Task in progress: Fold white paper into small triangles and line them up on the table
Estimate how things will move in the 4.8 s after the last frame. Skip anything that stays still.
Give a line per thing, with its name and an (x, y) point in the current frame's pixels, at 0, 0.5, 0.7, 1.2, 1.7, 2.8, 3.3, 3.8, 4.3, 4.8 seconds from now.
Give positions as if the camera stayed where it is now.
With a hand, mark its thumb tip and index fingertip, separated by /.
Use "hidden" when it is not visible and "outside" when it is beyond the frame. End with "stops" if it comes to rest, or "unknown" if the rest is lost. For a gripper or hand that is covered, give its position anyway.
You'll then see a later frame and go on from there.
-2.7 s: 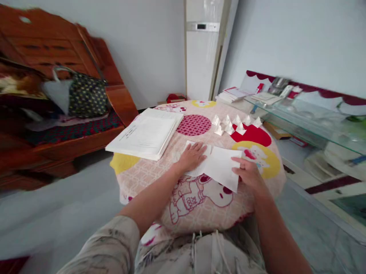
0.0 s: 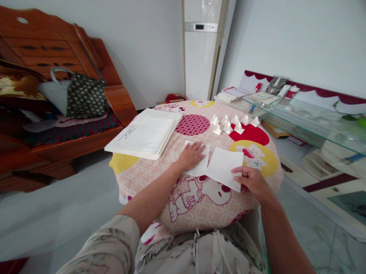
white paper piece: (225, 168) (225, 168) (225, 168) (228, 169) (230, 166) (219, 150) (209, 144) (208, 154) (206, 156) (205, 155)
white paper piece with printed lines: (194, 158) (194, 158) (194, 158) (194, 158) (193, 159) (154, 138) stops
left hand: (204, 155)/(205, 147) (204, 156)/(205, 147) (204, 156)/(205, 146) (204, 156)/(205, 147) (191, 152)/(186, 143) (144, 126)/(137, 119) (198, 148)/(204, 140) (198, 161)/(195, 164) (193, 155)/(192, 143) (193, 154)/(187, 139)
right hand: (234, 178)/(231, 173) (233, 179)/(230, 169) (234, 180)/(231, 173) (238, 180)/(236, 177) (240, 171)/(238, 170) (230, 150)/(233, 152) (219, 145)/(218, 147) (217, 162)/(217, 162) (215, 154)/(215, 146) (215, 153)/(213, 153)

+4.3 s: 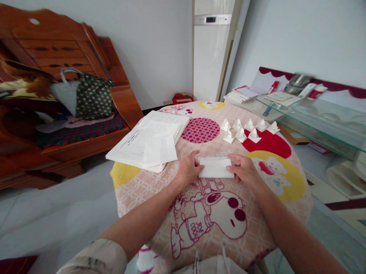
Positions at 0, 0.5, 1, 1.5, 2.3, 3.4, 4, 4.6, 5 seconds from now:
left hand: (201, 167)/(200, 151) (200, 165)/(194, 146) (200, 165)/(195, 147) (200, 165)/(195, 147) (203, 165)/(215, 165) (200, 176)/(215, 181) (201, 176)/(217, 184) (203, 177)/(215, 182) (207, 180)/(214, 185)
right hand: (227, 167)/(226, 155) (227, 165)/(224, 165) (227, 164)/(224, 166) (227, 165)/(224, 165) (226, 165)/(223, 165) (230, 159)/(227, 161) (219, 176)/(216, 177) (238, 171)/(235, 173) (220, 175)/(217, 175)

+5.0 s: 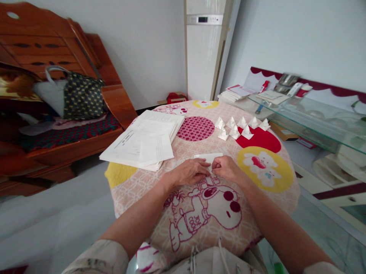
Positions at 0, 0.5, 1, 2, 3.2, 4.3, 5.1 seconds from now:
white paper piece: (209, 161) (208, 163) (209, 161) (206, 162) (204, 167) (204, 166) (204, 160)
left hand: (203, 176)/(210, 181) (195, 175)/(189, 181) (203, 177)/(206, 180) (200, 165)/(201, 151) (199, 165)/(195, 146) (194, 170)/(204, 169) (204, 173)/(205, 175)
right hand: (215, 171)/(213, 171) (215, 171)/(214, 171) (215, 172)/(214, 172) (218, 156)/(217, 151) (211, 156)/(208, 151) (216, 182)/(209, 176) (214, 171)/(209, 173)

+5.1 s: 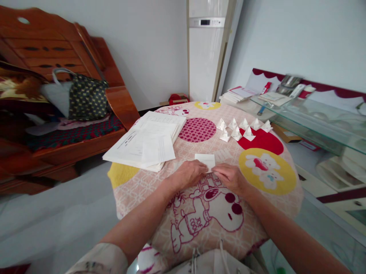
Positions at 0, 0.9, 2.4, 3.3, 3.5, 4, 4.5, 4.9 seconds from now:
left hand: (206, 175)/(206, 177) (202, 162)/(202, 152) (202, 162)/(200, 151) (200, 161)/(198, 148) (198, 160)/(202, 150) (203, 167)/(207, 163) stops
right hand: (215, 172)/(211, 175) (214, 166)/(212, 167) (214, 166)/(212, 162) (213, 166)/(213, 162) (213, 166)/(212, 162) (213, 166)/(213, 164) (212, 167)/(209, 167) (210, 170)/(208, 171)

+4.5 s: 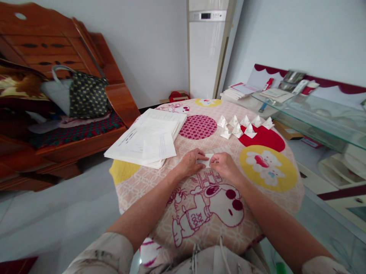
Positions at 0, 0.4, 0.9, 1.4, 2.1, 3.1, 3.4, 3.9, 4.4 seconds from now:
white paper piece: (208, 160) (206, 160) (208, 161) (206, 162) (206, 160) (203, 164) (202, 166) (198, 158) (205, 153)
left hand: (203, 166)/(210, 160) (202, 165)/(210, 161) (203, 166)/(209, 160) (201, 165)/(208, 159) (198, 157)/(205, 151) (208, 159)/(207, 158) (208, 155)/(206, 159) (200, 145)/(196, 149) (205, 150)/(205, 138)
right hand: (212, 164)/(210, 164) (211, 167)/(208, 168) (221, 165)/(219, 166) (211, 165)/(208, 165) (218, 154)/(216, 157) (209, 161)/(217, 166) (207, 160)/(216, 166) (215, 160)/(217, 165) (211, 153)/(211, 159)

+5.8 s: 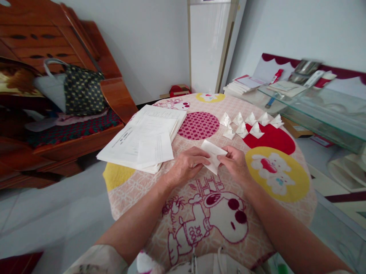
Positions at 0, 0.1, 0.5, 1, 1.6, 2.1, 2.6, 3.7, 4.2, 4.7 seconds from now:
white paper piece: (212, 156) (211, 159) (209, 165) stops
left hand: (204, 163)/(211, 166) (204, 165)/(210, 169) (197, 169)/(205, 173) (196, 169)/(204, 174) (195, 172)/(206, 178) (204, 167)/(203, 169) (203, 166)/(203, 167) stops
right hand: (217, 156)/(216, 154) (217, 158)/(216, 154) (219, 165)/(215, 150) (220, 173)/(215, 150) (216, 179)/(211, 183) (218, 182)/(215, 190) (219, 184)/(216, 192) (216, 186)/(210, 188) stops

